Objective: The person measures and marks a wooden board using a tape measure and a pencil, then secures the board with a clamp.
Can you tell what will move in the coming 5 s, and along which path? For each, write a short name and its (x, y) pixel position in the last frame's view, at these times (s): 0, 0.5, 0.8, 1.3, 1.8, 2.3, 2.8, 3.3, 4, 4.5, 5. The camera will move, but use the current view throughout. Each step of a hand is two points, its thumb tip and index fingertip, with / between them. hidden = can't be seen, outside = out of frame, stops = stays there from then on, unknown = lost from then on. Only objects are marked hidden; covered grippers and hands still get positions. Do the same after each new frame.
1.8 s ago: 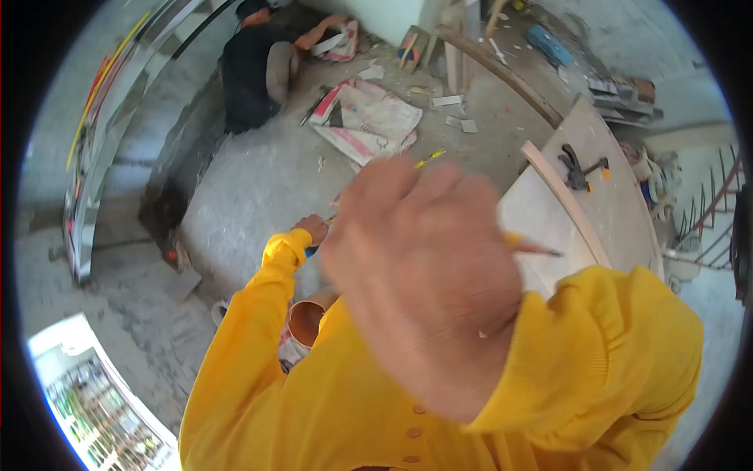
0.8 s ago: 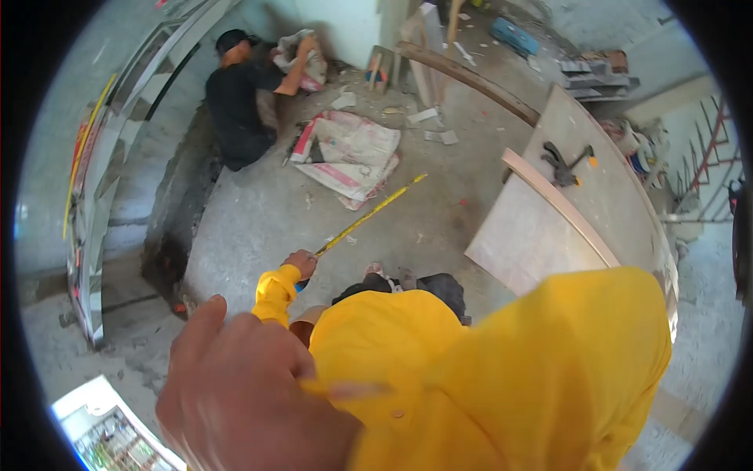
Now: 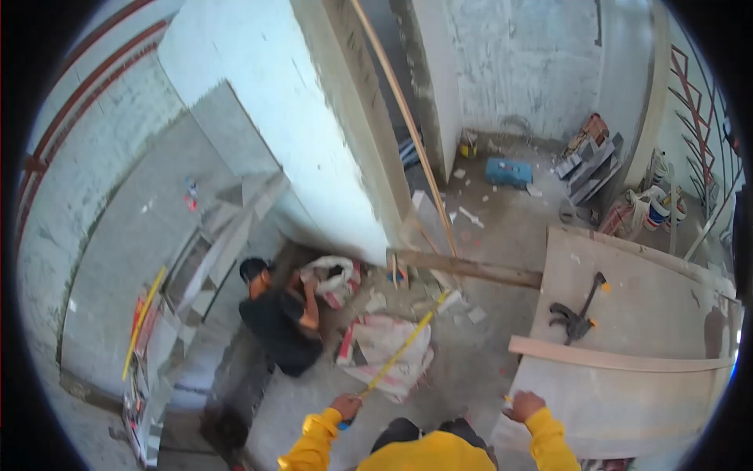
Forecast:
blue tape measure with yellow blade: (346, 422) (383, 346) (412, 336) (455, 333) (488, 314) (523, 299) (527, 297) (526, 295) (529, 300) (530, 300) (529, 328)
yellow pencil: (507, 400) (461, 439) (440, 454) (484, 470) (500, 444) (489, 398) (509, 351) (511, 312) (456, 400) (450, 399) (485, 405)
left hand: (358, 401)/(360, 404) (409, 335)/(411, 336) (441, 328)/(436, 337) (481, 333)/(473, 339) (498, 338)/(490, 335) (527, 322)/(521, 314) (536, 319)/(530, 315) (534, 320)/(532, 319) stops
right hand: (500, 412)/(516, 402) (460, 455)/(463, 459) (428, 444)/(424, 450) (483, 457)/(475, 462) (506, 432)/(498, 431) (496, 383)/(486, 387) (517, 342)/(509, 347) (511, 305)/(509, 314) (464, 392)/(454, 392) (456, 392)/(446, 392) (493, 410)/(487, 401)

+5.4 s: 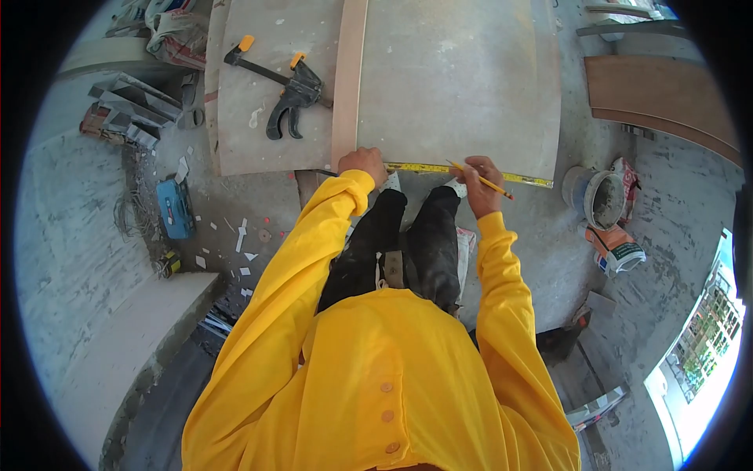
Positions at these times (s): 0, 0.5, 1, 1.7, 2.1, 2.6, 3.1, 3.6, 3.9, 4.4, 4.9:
blue tape measure with yellow blade: (392, 167) (393, 167) (393, 166) (394, 166) (393, 167) (393, 166) (394, 166) (393, 166) (364, 194) (362, 220) (399, 185)
yellow pencil: (482, 180) (444, 170) (443, 170) (442, 169) (443, 170) (443, 172) (443, 173) (449, 196) (503, 208) (538, 194) (489, 170)
left hand: (381, 167)/(370, 161) (376, 169)/(372, 160) (378, 167)/(373, 161) (377, 167)/(372, 161) (378, 167)/(372, 160) (381, 167)/(372, 159) (381, 168)/(371, 158) (381, 167)/(370, 160) (388, 181)/(382, 182) (392, 224)/(409, 195) (419, 176)/(429, 147)
right hand: (466, 165)/(469, 166) (418, 165)/(423, 163) (418, 166)/(421, 163) (418, 165)/(421, 163) (418, 164)/(421, 162) (417, 164)/(422, 163) (418, 164)/(421, 162) (432, 173)/(436, 175) (490, 195)/(477, 198) (522, 176)/(515, 180) (462, 170)/(453, 181)

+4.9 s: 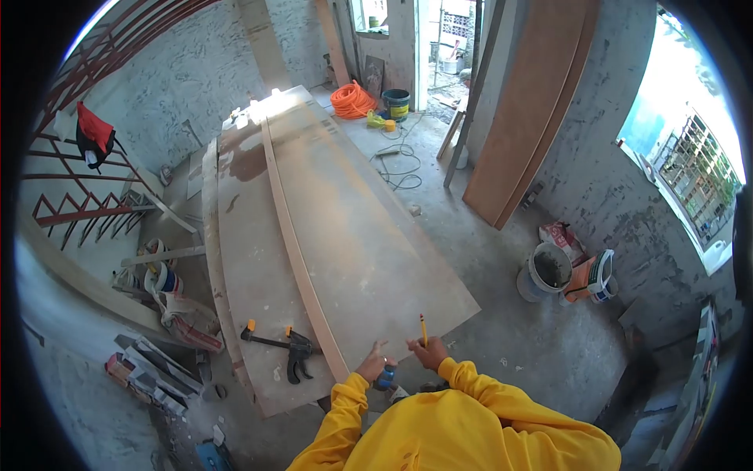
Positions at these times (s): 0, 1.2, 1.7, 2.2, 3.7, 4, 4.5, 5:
blue tape measure with yellow blade: (385, 377) (417, 452) (441, 456) (439, 457) (435, 449) (433, 456) hidden hidden
yellow pencil: (424, 332) (473, 284) (496, 297) (498, 297) (507, 302) (503, 301) (524, 310) (543, 317)
left hand: (391, 364)/(389, 346) (397, 456)/(396, 438) (428, 459)/(422, 449) (432, 455)/(430, 450) (428, 447)/(428, 441) (421, 453)/(426, 450) (543, 287)/(539, 271) (621, 244)/(622, 234)
right hand: (408, 343)/(411, 353) (473, 298)/(471, 305) (495, 305)/(495, 317) (497, 303)/(495, 317) (506, 305)/(503, 322) (502, 304)/(499, 320) (506, 303)/(505, 318) (540, 319)/(535, 333)

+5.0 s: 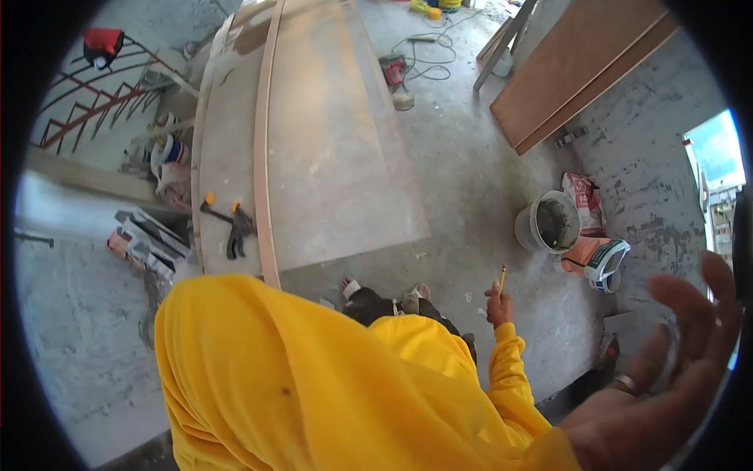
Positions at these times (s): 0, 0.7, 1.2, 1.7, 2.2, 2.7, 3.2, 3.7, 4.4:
yellow pencil: (501, 280) (483, 264) (453, 250) (399, 253) (373, 247) (376, 251) (376, 247) (368, 245) (380, 254)
long narrow wooden strip: (261, 130) (261, 130) (255, 126) (246, 125) (245, 109) (249, 107) stops
left hand: (592, 293)/(603, 279) (286, 226)/(272, 202) (285, 279)/(266, 271) (274, 273)/(256, 262) (270, 225)/(250, 214) (281, 234)/(260, 223) stops
right hand: (495, 281)/(486, 293) (474, 267)/(471, 276) (447, 259)/(445, 262) (392, 259)/(394, 264) (366, 254)/(372, 260) (370, 257)/(373, 263) (369, 253)/(372, 259) (367, 255)/(368, 255) (378, 264)/(377, 264)

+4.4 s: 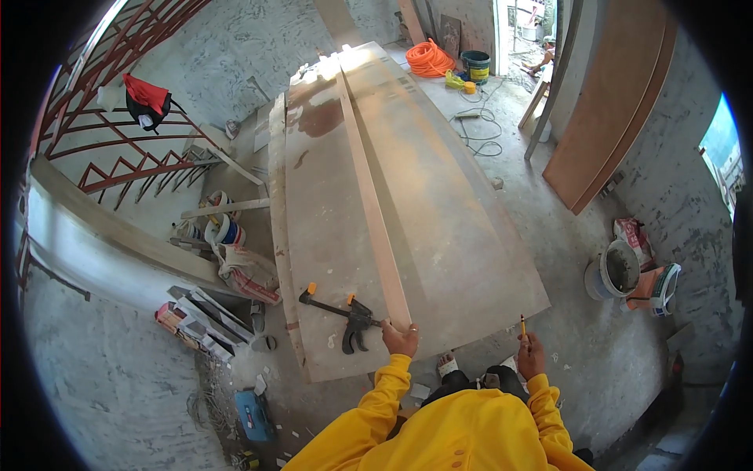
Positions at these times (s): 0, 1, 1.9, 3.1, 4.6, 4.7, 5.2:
yellow pencil: (524, 329) (521, 329) (533, 323) (613, 317) hidden hidden hidden
long narrow wooden strip: (368, 192) (374, 201) (408, 239) (418, 251) (377, 269) stops
black and orange bar clamp: (354, 317) (354, 317) (354, 317) (354, 317) (358, 322) (365, 330) (376, 345)
left hand: (414, 325)/(391, 318) (418, 328)/(397, 321) (440, 339)/(417, 331) (442, 337)/(419, 328) (357, 349)/(345, 338) (366, 355)/(353, 349) (393, 383)/(391, 373)
right hand: (524, 337)/(520, 338) (518, 334)/(521, 332) (539, 316)/(529, 317) (601, 335)/(608, 312) (413, 362)/(419, 363) (406, 361)/(413, 361) (370, 365)/(372, 369)

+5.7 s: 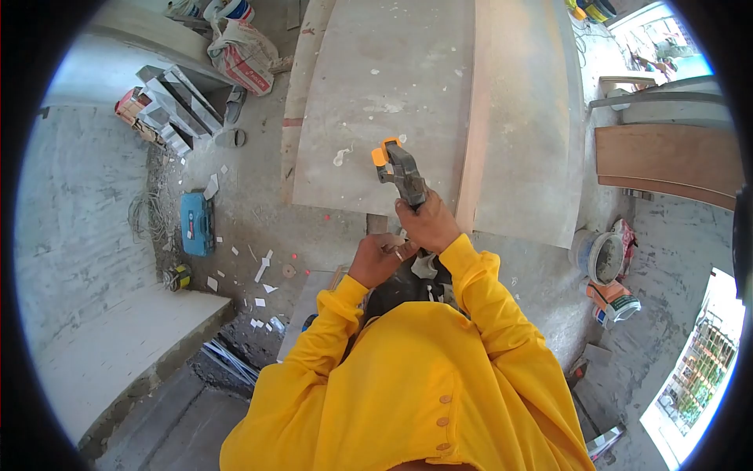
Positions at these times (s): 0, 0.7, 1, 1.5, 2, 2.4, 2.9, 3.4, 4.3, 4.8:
black and orange bar clamp: (406, 179) (394, 188) (410, 191) (444, 223) (414, 207) (427, 207) (453, 226) (467, 271) (461, 250) (455, 242)
left hand: (412, 249)/(402, 252) (378, 226)/(377, 221) (372, 232)/(368, 221) (381, 189)/(377, 171) (386, 196)/(388, 177) (398, 194)/(398, 178) (410, 200)/(415, 187) (427, 242)/(431, 228) (444, 209)/(453, 220) (449, 203)/(459, 218)
right hand: (400, 204)/(410, 194) (394, 210)/(401, 194) (401, 215)/(407, 215) (431, 244)/(433, 240) (405, 233)/(415, 214) (412, 233)/(428, 227) (434, 256)/(427, 250) (454, 296)/(450, 286) (451, 265)/(461, 263) (449, 262)/(459, 261)

